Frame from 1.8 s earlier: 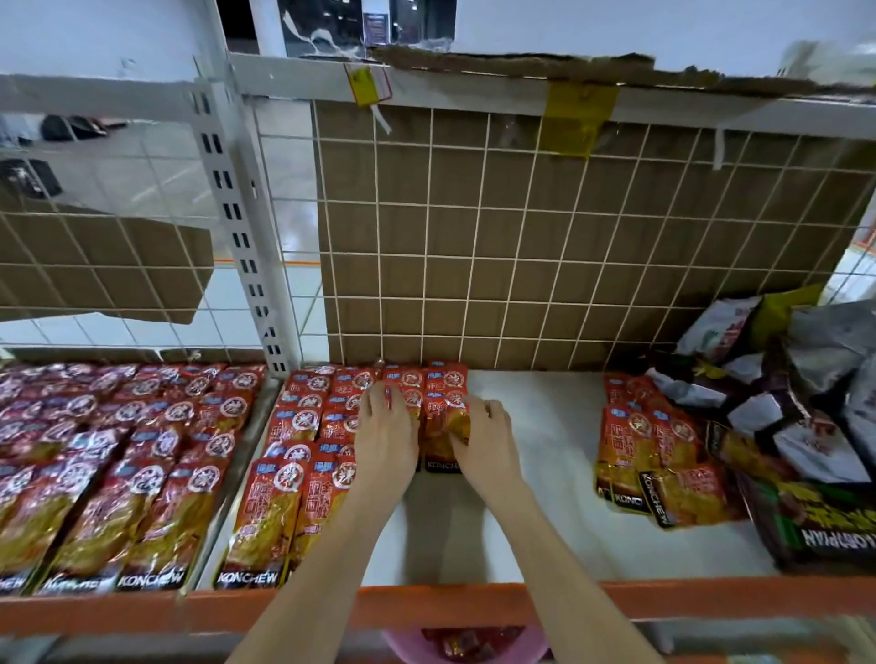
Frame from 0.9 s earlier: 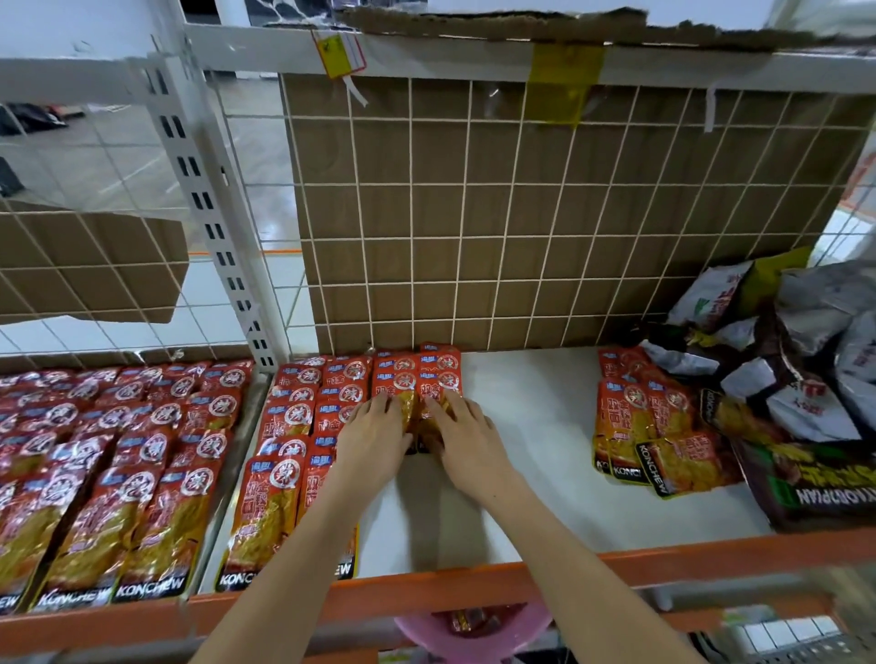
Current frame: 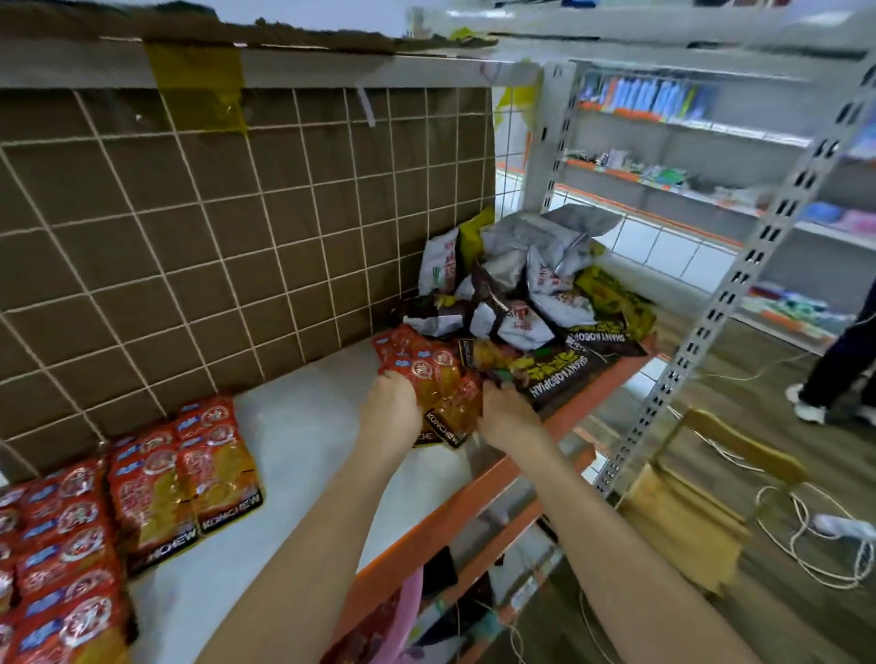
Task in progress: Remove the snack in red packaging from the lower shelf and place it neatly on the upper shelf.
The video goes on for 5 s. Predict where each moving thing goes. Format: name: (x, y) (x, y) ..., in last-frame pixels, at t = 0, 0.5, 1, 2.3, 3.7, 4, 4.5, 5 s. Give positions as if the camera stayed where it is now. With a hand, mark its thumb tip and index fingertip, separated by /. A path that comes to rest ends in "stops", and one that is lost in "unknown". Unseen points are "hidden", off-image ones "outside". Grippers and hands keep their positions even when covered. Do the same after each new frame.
red Konchew snack packet: (415, 390) (405, 385) (394, 380) (137, 523) (143, 526) (137, 520) stops
red Konchew snack packet: (458, 409) (438, 410) (439, 397) (215, 507) (221, 500) (210, 480) stops
left hand: (412, 394)/(392, 377) (415, 392)/(395, 386) (414, 389)/(387, 383) (175, 538)/(127, 492) (204, 486)/(168, 461) (365, 413)/(349, 398) (402, 413)/(372, 392) (394, 378)/(381, 380)
right hand: (479, 412)/(485, 390) (439, 413)/(441, 370) (428, 413)/(459, 378) (231, 494)/(229, 452) (260, 494)/(248, 462) (420, 406)/(424, 384) (435, 385)/(455, 364) (421, 368)/(435, 359)

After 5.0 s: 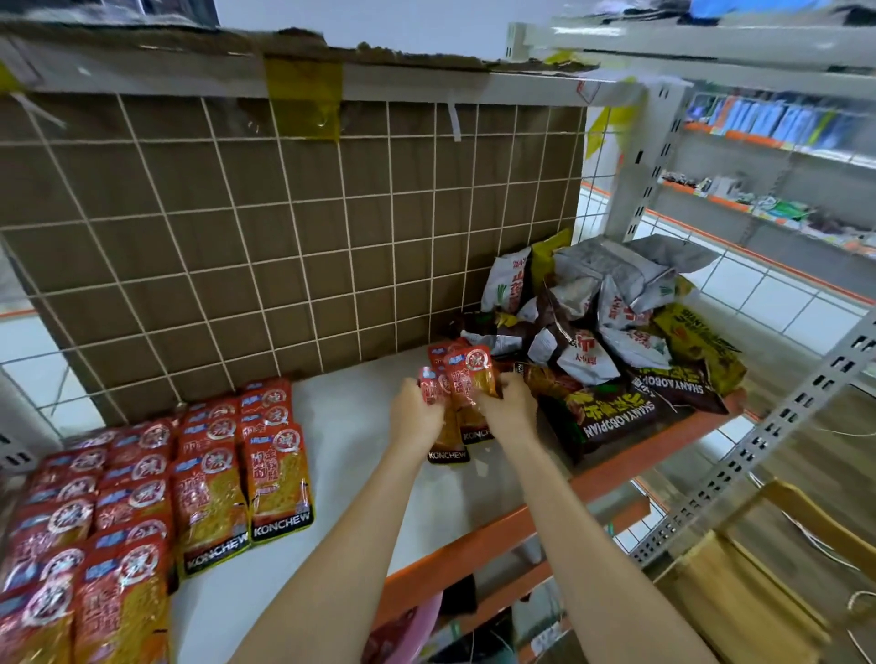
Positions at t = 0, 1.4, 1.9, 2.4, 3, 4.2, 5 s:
red Konchew snack packet: (439, 415) (210, 518) (205, 522) (204, 523) (202, 505) stops
red Konchew snack packet: (474, 390) (275, 499) (272, 502) (269, 504) (271, 477) stops
red Konchew snack packet: hidden (443, 404) (443, 404) (443, 404) (443, 404) (452, 399) (221, 558)
red Konchew snack packet: hidden (491, 397) (491, 397) (491, 397) (491, 397) (493, 386) (282, 536)
left hand: (442, 391)/(429, 392) (250, 547)/(219, 496) (234, 524)/(216, 471) (233, 522)/(221, 474) (350, 439)/(331, 425) (456, 375)/(438, 363) (201, 537)/(168, 512)
right hand: (470, 386)/(486, 379) (279, 484)/(294, 453) (267, 514)/(268, 469) (264, 517)/(267, 471) (403, 436)/(415, 415) (488, 368)/(493, 364) (292, 522)/(294, 481)

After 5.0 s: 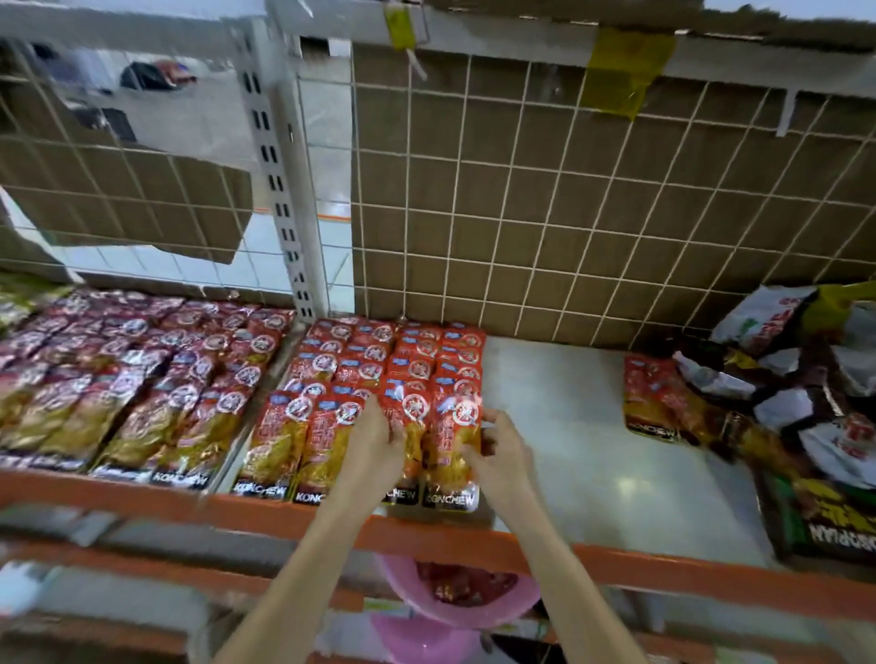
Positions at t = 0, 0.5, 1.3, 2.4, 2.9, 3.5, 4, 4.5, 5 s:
red Konchew snack packet: (405, 441) (399, 442) (399, 440) (386, 435) stops
red Konchew snack packet: (454, 449) (434, 453) (426, 453) (481, 448) stops
red Konchew snack packet: (647, 400) (647, 400) (647, 400) (650, 402) (637, 389) (519, 364) (511, 363) stops
red Konchew snack packet: (680, 397) (680, 397) (680, 397) (683, 404) (688, 397) (579, 370) (557, 362) (550, 361) (548, 361)
left hand: (399, 418)/(382, 389) (392, 446)/(387, 388) (395, 470)/(412, 422) (646, 396)/(639, 361) (662, 385)/(642, 351) (523, 354)/(510, 329) (522, 360)/(512, 332) (519, 363)/(506, 330) (504, 383)/(524, 346)
right hand: (459, 445)/(470, 414) (436, 459)/(452, 408) (432, 464)/(452, 423) (699, 413)/(701, 399) (700, 399)/(695, 401) (584, 369)/(588, 357) (552, 370)/(554, 346) (539, 368)/(547, 341) (540, 368)/(547, 342)

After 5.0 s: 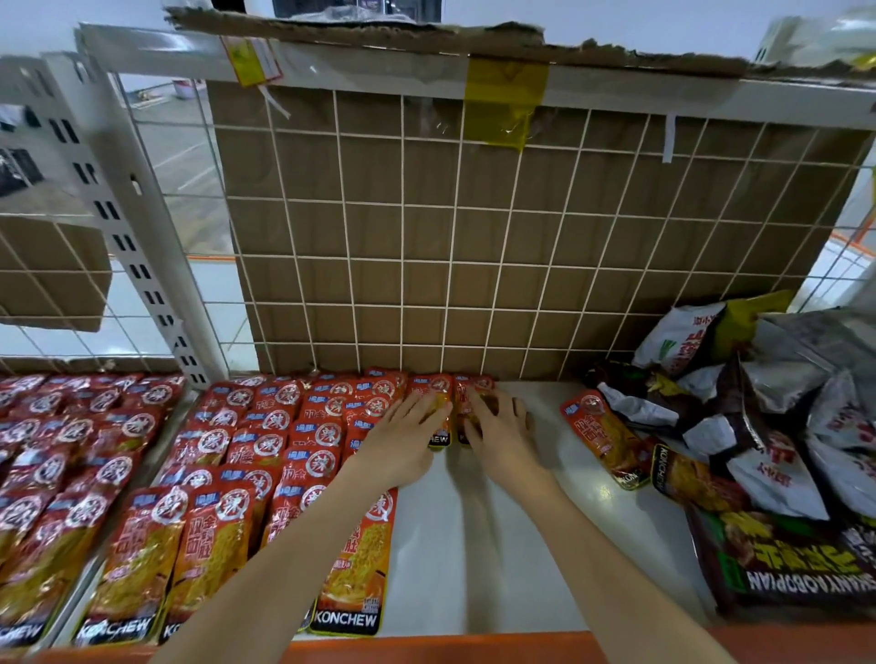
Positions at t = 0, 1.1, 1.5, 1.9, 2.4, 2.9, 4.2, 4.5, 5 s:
red Konchew snack packet: (606, 437) (606, 437) (606, 437) (606, 437) (604, 426) (578, 424) (435, 435) (423, 423) (425, 410)
red Konchew snack packet: (695, 481) (695, 481) (695, 481) (695, 481) (677, 476) (658, 485) (509, 460) (460, 469) (429, 476)
left hand: (427, 437)/(446, 391) (449, 433)/(447, 394) (464, 420)/(456, 404) (606, 457)/(582, 442) (603, 434)/(553, 397) (584, 419)/(563, 382) (431, 454)/(428, 403) (414, 446)/(418, 400) (425, 492)/(413, 424)
right hand: (466, 414)/(473, 382) (466, 422)/(472, 391) (509, 421)/(508, 401) (686, 464)/(686, 446) (693, 488)/(706, 464) (654, 487)/(657, 449) (514, 452)/(528, 448) (467, 460)/(475, 438) (437, 463)/(449, 443)

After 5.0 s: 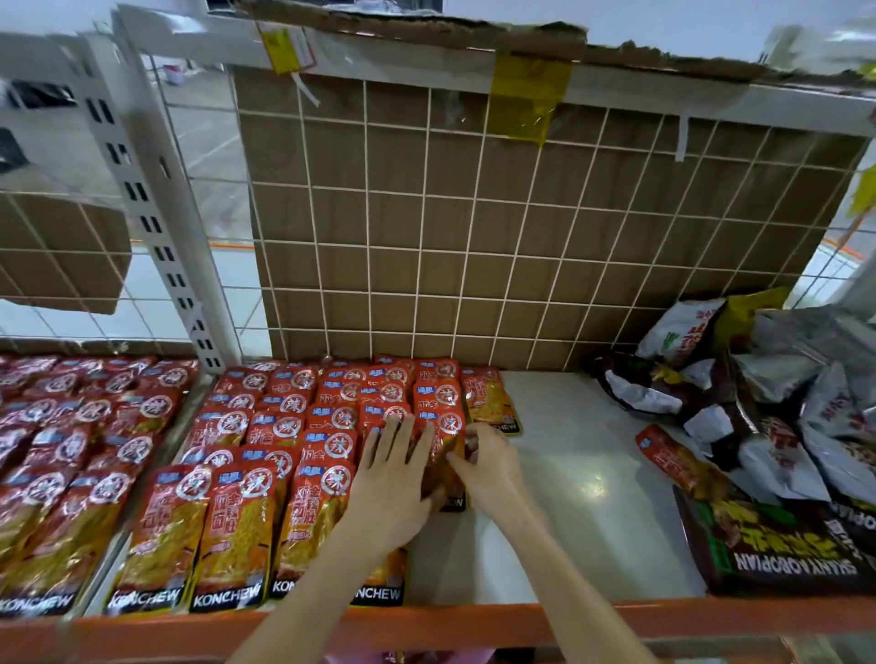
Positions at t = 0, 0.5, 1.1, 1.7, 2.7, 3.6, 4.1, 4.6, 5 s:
red Konchew snack packet: (489, 400) (484, 391) (497, 402) (450, 483) (449, 486) (442, 445) stops
red Konchew snack packet: (443, 459) (439, 419) stops
red Konchew snack packet: (683, 464) (683, 464) (683, 464) (683, 464) (683, 464) (628, 453) (536, 457) (452, 524) (441, 526)
left hand: (441, 473)/(429, 409) (445, 471)/(431, 406) (450, 470)/(443, 408) (449, 488)/(446, 430) (447, 480)/(447, 419) (464, 496)/(464, 436) (417, 517)/(409, 458) (416, 529)/(406, 485) (406, 490)/(399, 464)
right hand: (451, 446)/(461, 428) (477, 408)/(479, 400) (497, 395)/(514, 387) (454, 469)/(466, 458) (467, 473)/(462, 459) (607, 458)/(632, 437) (526, 442)/(546, 435) (458, 496)/(471, 466) (429, 513)/(441, 461)

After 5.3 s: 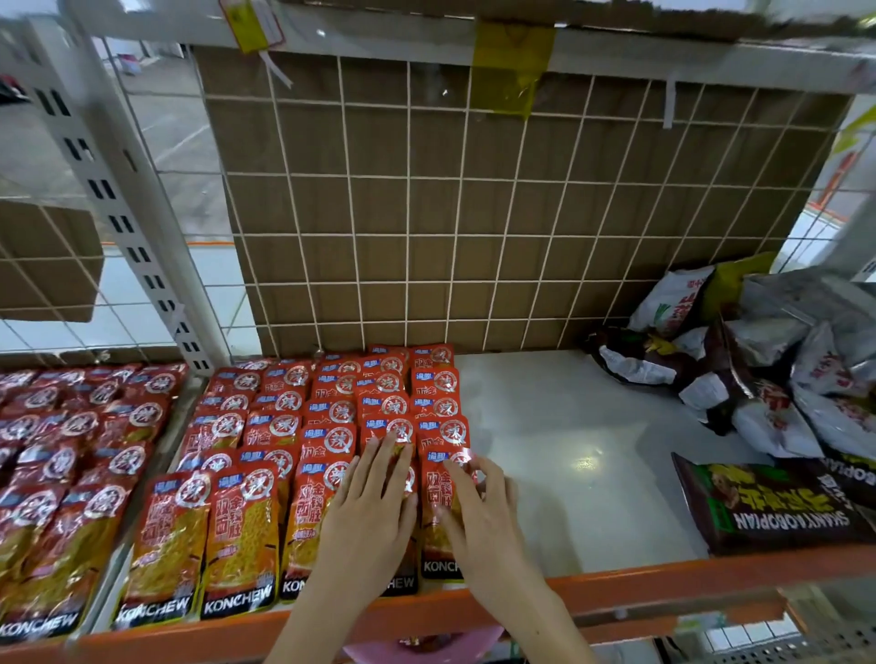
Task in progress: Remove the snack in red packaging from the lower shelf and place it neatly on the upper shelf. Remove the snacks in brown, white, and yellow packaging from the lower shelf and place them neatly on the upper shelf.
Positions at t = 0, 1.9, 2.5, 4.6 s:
red Konchew snack packet: (446, 512) (445, 491) stops
brown yam chip bag: (714, 379) (730, 359) (529, 314) (493, 289)
brown yam chip bag: (769, 504) (813, 492) (737, 386) (502, 358)
left hand: (412, 482)/(400, 462) (709, 339)/(707, 336) (519, 268)/(511, 275) (586, 387)/(567, 354)
right hand: (438, 495)/(445, 448) (797, 477)/outside (734, 386)/(739, 364) (672, 408)/(672, 401)

